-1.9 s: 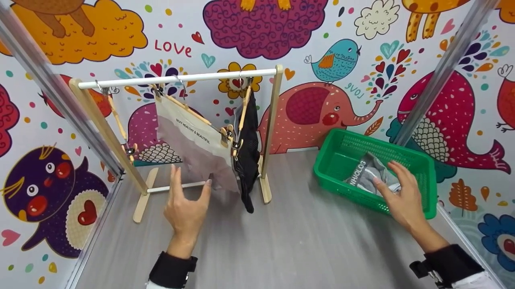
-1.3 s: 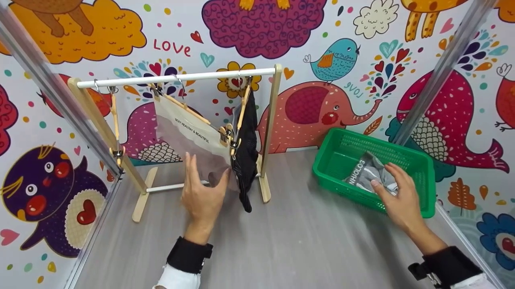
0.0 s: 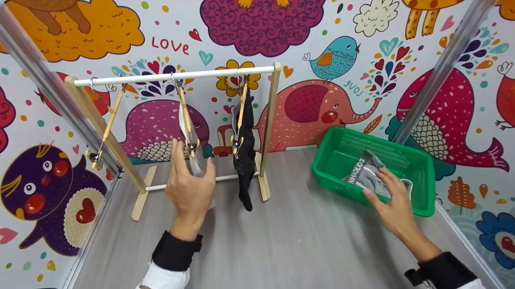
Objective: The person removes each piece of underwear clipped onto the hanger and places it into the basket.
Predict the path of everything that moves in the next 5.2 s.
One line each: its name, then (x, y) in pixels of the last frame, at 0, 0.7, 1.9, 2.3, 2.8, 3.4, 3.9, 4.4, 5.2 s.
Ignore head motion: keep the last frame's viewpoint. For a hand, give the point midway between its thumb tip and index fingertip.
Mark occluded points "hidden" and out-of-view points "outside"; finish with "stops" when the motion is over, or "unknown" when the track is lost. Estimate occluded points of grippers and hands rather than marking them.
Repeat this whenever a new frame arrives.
pink and white underwear: (188, 132) (188, 132) (187, 150) (184, 163) (173, 183) (172, 201) (168, 210) (176, 225) (186, 239)
wooden clip hanger: (185, 112) (185, 112) (173, 114) (170, 122) (162, 147) (162, 160) (151, 181) (150, 196) (178, 214)
left hand: (194, 154) (179, 136) (165, 138) (159, 152) (145, 179) (130, 203) (114, 219) (107, 232) (134, 237)
right hand: (369, 184) (358, 194) (350, 198) (347, 202) (344, 203) (342, 206) (342, 206) (346, 206) (345, 202)

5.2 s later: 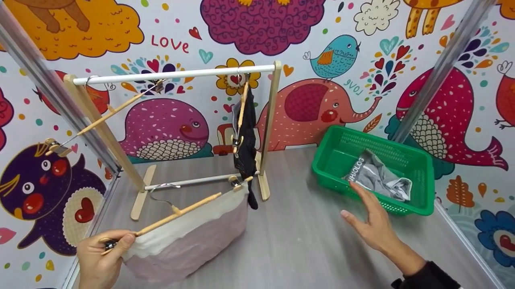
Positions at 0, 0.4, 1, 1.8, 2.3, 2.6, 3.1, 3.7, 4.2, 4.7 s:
pink and white underwear: (189, 239) (208, 242) (241, 241) (263, 246) (271, 244) (276, 242) (282, 241) stops
wooden clip hanger: (179, 214) (203, 213) (247, 212) (282, 218) (288, 218) (292, 216) (297, 215) stops
left hand: (135, 237) (159, 231) (202, 227) (243, 227) (248, 227) (249, 224) (247, 226) stops
right hand: (346, 201) (341, 204) (327, 209) (309, 223) (316, 221) (321, 219) (326, 219) stops

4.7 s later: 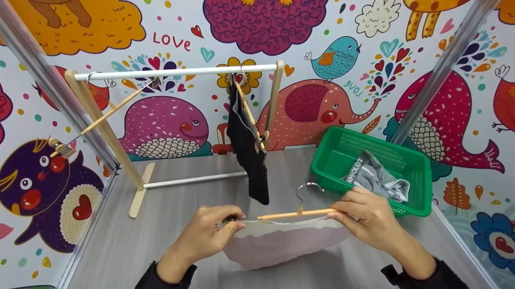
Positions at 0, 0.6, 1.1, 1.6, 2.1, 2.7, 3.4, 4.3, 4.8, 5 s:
pink and white underwear: (283, 242) (316, 255) (324, 260) stops
wooden clip hanger: (298, 214) (297, 214) (296, 216) (296, 216) (290, 217) (286, 216) (287, 216) (275, 211) (265, 208) (262, 207)
left hand: (245, 227) (245, 227) (256, 228) (257, 231) (249, 232) (246, 232) (247, 232) (237, 229) (228, 230) (226, 230)
right hand: (329, 217) (327, 218) (326, 219) (327, 219) (334, 209) (338, 210) (341, 213) (340, 211) (328, 231) (324, 242)

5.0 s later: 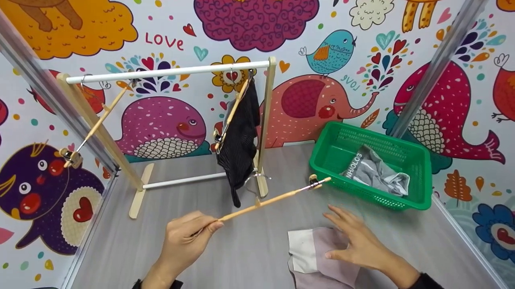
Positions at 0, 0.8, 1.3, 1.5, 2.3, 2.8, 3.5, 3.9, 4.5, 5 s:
pink and white underwear: (321, 257) (321, 257) (318, 259) (318, 263) (325, 247) (346, 217) (366, 183) (371, 162) (372, 137) (357, 170)
wooden clip hanger: (258, 206) (250, 198) (241, 190) (234, 185) (187, 157) (163, 156) (151, 158) (155, 159) (160, 161) (166, 160)
left hand: (222, 229) (215, 225) (206, 221) (199, 218) (160, 199) (140, 199) (133, 200) (136, 201) (143, 201) (147, 197)
right hand: (323, 238) (320, 264) (327, 264) (329, 263) (338, 240) (360, 214) (380, 183) (384, 161) (389, 141) (374, 152)

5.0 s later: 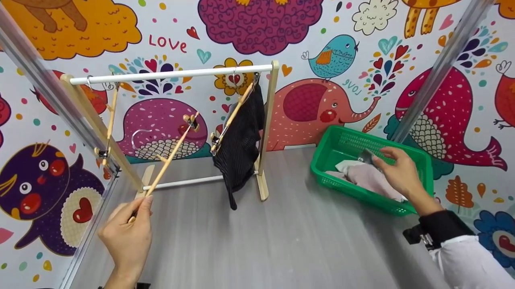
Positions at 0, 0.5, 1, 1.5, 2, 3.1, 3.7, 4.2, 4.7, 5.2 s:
wooden clip hanger: (167, 162) (165, 148) (154, 123) (155, 107) (162, 106) (158, 112) stops
left hand: (148, 199) (146, 181) (137, 156) (141, 135) (148, 132) (151, 151) (173, 173) (196, 156) (210, 134) (222, 132)
right hand: (376, 157) (365, 167) (365, 174) (359, 180) (356, 183) (362, 184) (362, 186) (357, 187) (353, 190) (352, 192)

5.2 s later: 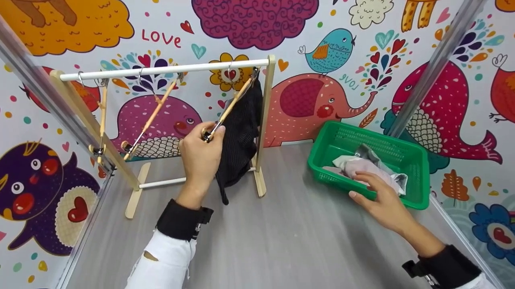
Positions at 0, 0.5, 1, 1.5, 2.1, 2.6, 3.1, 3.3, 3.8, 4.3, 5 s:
black striped underwear: (240, 138) (235, 143) (226, 152) (215, 169) (220, 191) (231, 201) (247, 212) (252, 214) (267, 220) (272, 226) (279, 231)
wooden clip hanger: (232, 104) (229, 102) (219, 110) (210, 132) (216, 154) (239, 169) (257, 181) (263, 186) (275, 194) (287, 198) (293, 202)
left hand: (219, 129) (213, 127) (199, 139) (182, 163) (182, 185) (199, 194) (215, 200) (221, 203) (232, 208) (243, 210) (250, 211)
right hand: (350, 187) (350, 188) (349, 187) (347, 187) (345, 188) (343, 189) (342, 187) (338, 189) (326, 195) (317, 199) (325, 206)

